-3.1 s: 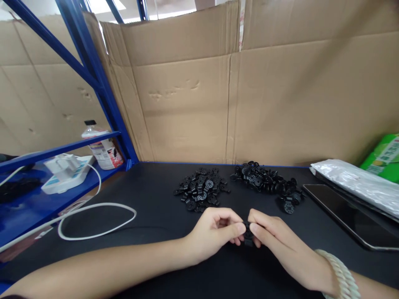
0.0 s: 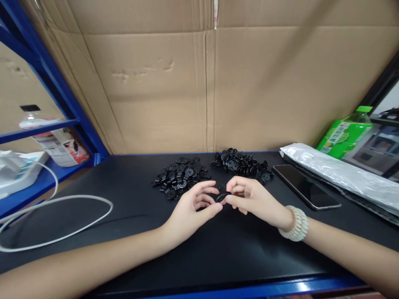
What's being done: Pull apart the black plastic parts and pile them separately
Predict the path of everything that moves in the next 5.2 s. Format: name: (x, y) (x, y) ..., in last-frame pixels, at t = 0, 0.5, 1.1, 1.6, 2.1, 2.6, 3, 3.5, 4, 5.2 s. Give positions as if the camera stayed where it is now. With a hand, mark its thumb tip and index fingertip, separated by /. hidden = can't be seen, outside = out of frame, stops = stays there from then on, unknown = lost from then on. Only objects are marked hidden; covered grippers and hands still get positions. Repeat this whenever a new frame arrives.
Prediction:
black round plastic part: (223, 198) (221, 208) (221, 209) (220, 209) hidden hidden hidden hidden hidden hidden
black round plastic part: (266, 177) (266, 177) (266, 177) (266, 177) (266, 177) (266, 177) (264, 175) (224, 199) (220, 202) (202, 179)
left hand: (222, 209)/(218, 186) (222, 206)/(220, 200) (221, 204)/(222, 200) (219, 204)/(222, 199) (176, 158)/(177, 157) (219, 219)/(229, 217) (220, 220)/(230, 218) (224, 210)/(225, 197) (219, 201)/(222, 197) (199, 177)/(201, 174)
right hand: (224, 200)/(229, 195) (221, 203)/(224, 213) (222, 203)/(226, 220) (222, 204)/(227, 219) (224, 203)/(226, 219) (257, 163)/(256, 171) (264, 181)/(266, 181) (232, 191)/(223, 197) (220, 202)/(230, 203) (226, 191)/(228, 202)

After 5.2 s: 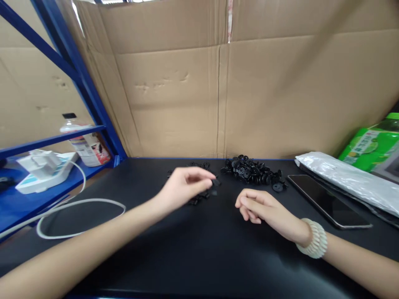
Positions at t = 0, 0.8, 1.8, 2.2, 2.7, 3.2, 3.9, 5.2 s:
black round plastic part: (278, 187) (278, 187) (240, 196) (235, 210) (232, 210) (235, 213) hidden hidden
left hand: (211, 183)/(213, 179) (224, 216)/(236, 215) (236, 209)/(240, 214) (235, 209)/(233, 218) (231, 207)/(228, 217) (232, 212)/(231, 220) (203, 172)/(201, 178) (228, 229)/(241, 230)
right hand: (238, 198)/(239, 210) (271, 166)/(269, 173) (247, 207)/(248, 214) (241, 220)/(250, 234) (234, 213)/(237, 211) (235, 208)/(246, 226) (239, 199)/(239, 212) (263, 175)/(256, 175)

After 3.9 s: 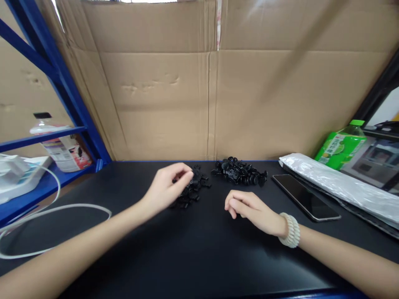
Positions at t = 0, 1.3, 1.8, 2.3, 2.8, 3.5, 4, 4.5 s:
black round plastic part: hidden hidden hidden (223, 210) (222, 210) (220, 216) stops
left hand: (193, 175)/(191, 182) (217, 232)/(230, 231) (216, 226)/(228, 225) (223, 230)/(222, 198) (222, 223)/(224, 205) (221, 215)/(220, 205) (221, 215)/(218, 206) (222, 217)/(216, 211)
right hand: (228, 201)/(229, 214) (250, 176)/(244, 176) (254, 169)/(247, 168) (225, 209)/(228, 205) (223, 210)/(224, 205) (222, 211)/(221, 210) (220, 213)/(223, 220) (221, 215)/(226, 223)

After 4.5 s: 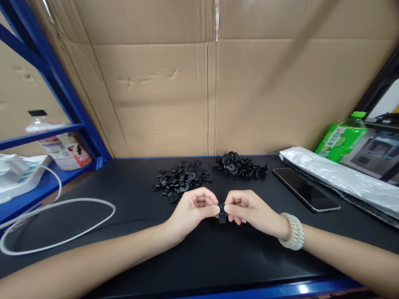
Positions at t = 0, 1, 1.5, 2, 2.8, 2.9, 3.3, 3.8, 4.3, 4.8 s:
black round plastic part: (223, 212) (179, 170) hidden hidden hidden hidden hidden hidden hidden hidden
black round plastic part: hidden hidden hidden (265, 167) (263, 165) (258, 166) (229, 206) (223, 211) stops
left hand: (224, 210)/(217, 205) (179, 164)/(178, 163) (221, 220)/(216, 226) (220, 218)/(209, 220) (221, 218)/(211, 221) (222, 217)/(215, 220) (228, 229)/(226, 194) (224, 207)/(221, 198) (224, 207)/(220, 198) (225, 209)/(218, 205)
right hand: (223, 208)/(228, 215) (225, 201)/(224, 210) (236, 189)/(239, 195) (269, 161)/(269, 164) (265, 157)/(261, 157) (258, 161)/(255, 160) (228, 201)/(231, 200) (224, 205)/(226, 209) (224, 204)/(232, 218) (224, 206)/(232, 220)

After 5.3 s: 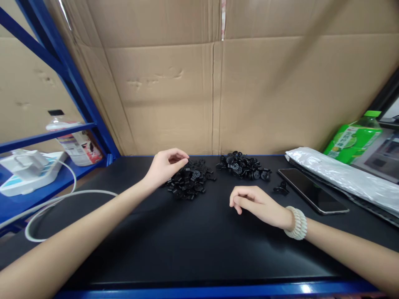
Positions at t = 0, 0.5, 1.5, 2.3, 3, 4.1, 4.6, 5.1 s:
black round plastic part: (281, 189) (281, 189) (282, 179) (230, 202) (227, 208) hidden hidden hidden
left hand: (191, 162)/(190, 162) (217, 201)/(224, 199) (227, 222)/(235, 223) (230, 218)/(229, 196) (227, 202)/(226, 201) (181, 157)/(180, 159) (218, 204)/(224, 202) (223, 217)/(230, 215)
right hand: (232, 198)/(234, 210) (239, 197)/(234, 207) (282, 179)/(297, 185) (228, 195)/(236, 208) (226, 200)/(235, 215) (226, 208)/(241, 224) (227, 206)/(237, 218) (271, 166)/(269, 166)

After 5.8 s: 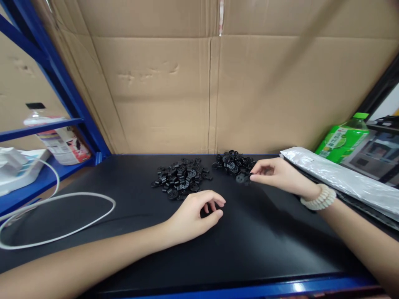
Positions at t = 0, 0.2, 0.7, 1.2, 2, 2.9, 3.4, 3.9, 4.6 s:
black round plastic part: (243, 178) (234, 187) (221, 196) (223, 202) (220, 206) (164, 165) hidden hidden hidden
black round plastic part: hidden hidden hidden hidden hidden hidden hidden (234, 177) (216, 197)
left hand: (220, 212)/(226, 207) (221, 212)/(225, 203) (229, 218)/(226, 195) (223, 204)/(223, 196) (220, 199)/(222, 196) (166, 156)/(166, 155) (218, 211)/(226, 204) (216, 209)/(222, 195) (216, 197)/(215, 194)
right hand: (249, 178)/(252, 179) (238, 185)/(241, 187) (228, 195)/(230, 198) (223, 211)/(234, 215) (221, 196)/(227, 214) (220, 195)/(222, 216) (240, 173)/(235, 171) (235, 179)/(241, 184) (219, 212)/(218, 197)

